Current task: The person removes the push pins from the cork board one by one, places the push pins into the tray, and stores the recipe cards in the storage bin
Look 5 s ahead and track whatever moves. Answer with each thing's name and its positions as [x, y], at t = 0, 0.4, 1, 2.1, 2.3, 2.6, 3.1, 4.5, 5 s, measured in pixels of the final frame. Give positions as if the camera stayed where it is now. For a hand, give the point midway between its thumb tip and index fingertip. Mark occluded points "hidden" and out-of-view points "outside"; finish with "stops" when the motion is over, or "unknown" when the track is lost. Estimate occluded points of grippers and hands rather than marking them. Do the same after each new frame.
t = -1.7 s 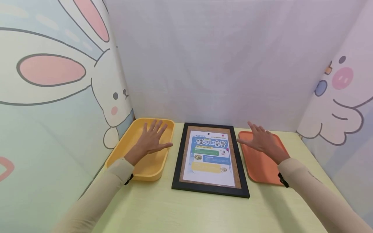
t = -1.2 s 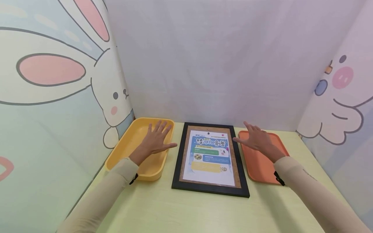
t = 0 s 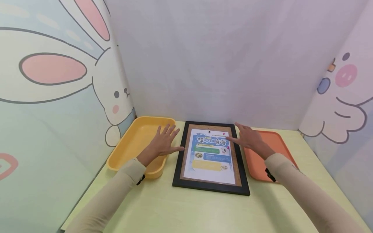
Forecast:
right hand: [233, 132] [232, 132] [224, 134] [220, 134] [219, 134] [218, 134] [216, 133] [210, 135] [211, 136]

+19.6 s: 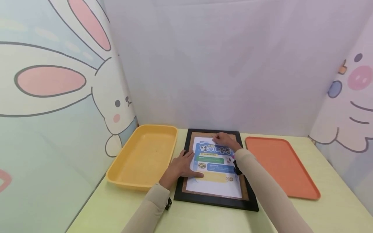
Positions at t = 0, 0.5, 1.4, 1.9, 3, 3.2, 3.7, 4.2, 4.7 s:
small black push pin: [213, 139] [214, 139] [216, 138] [216, 139] [226, 135] [229, 135] [237, 136] [243, 137] [247, 140]
right hand: [215, 141] [216, 141] [217, 140] [217, 139] [226, 136] [230, 136] [239, 136] [246, 138] [250, 141]

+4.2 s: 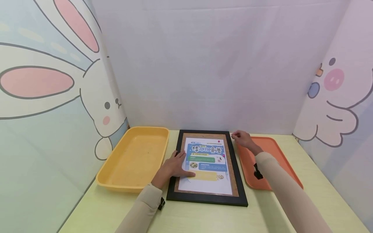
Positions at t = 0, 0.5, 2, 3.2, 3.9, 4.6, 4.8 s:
small black push pin: [233, 137] [236, 139] [239, 142] [239, 142] hidden hidden hidden
right hand: [235, 137] [239, 140] [242, 143] [242, 144] [242, 143] [237, 142] [236, 141]

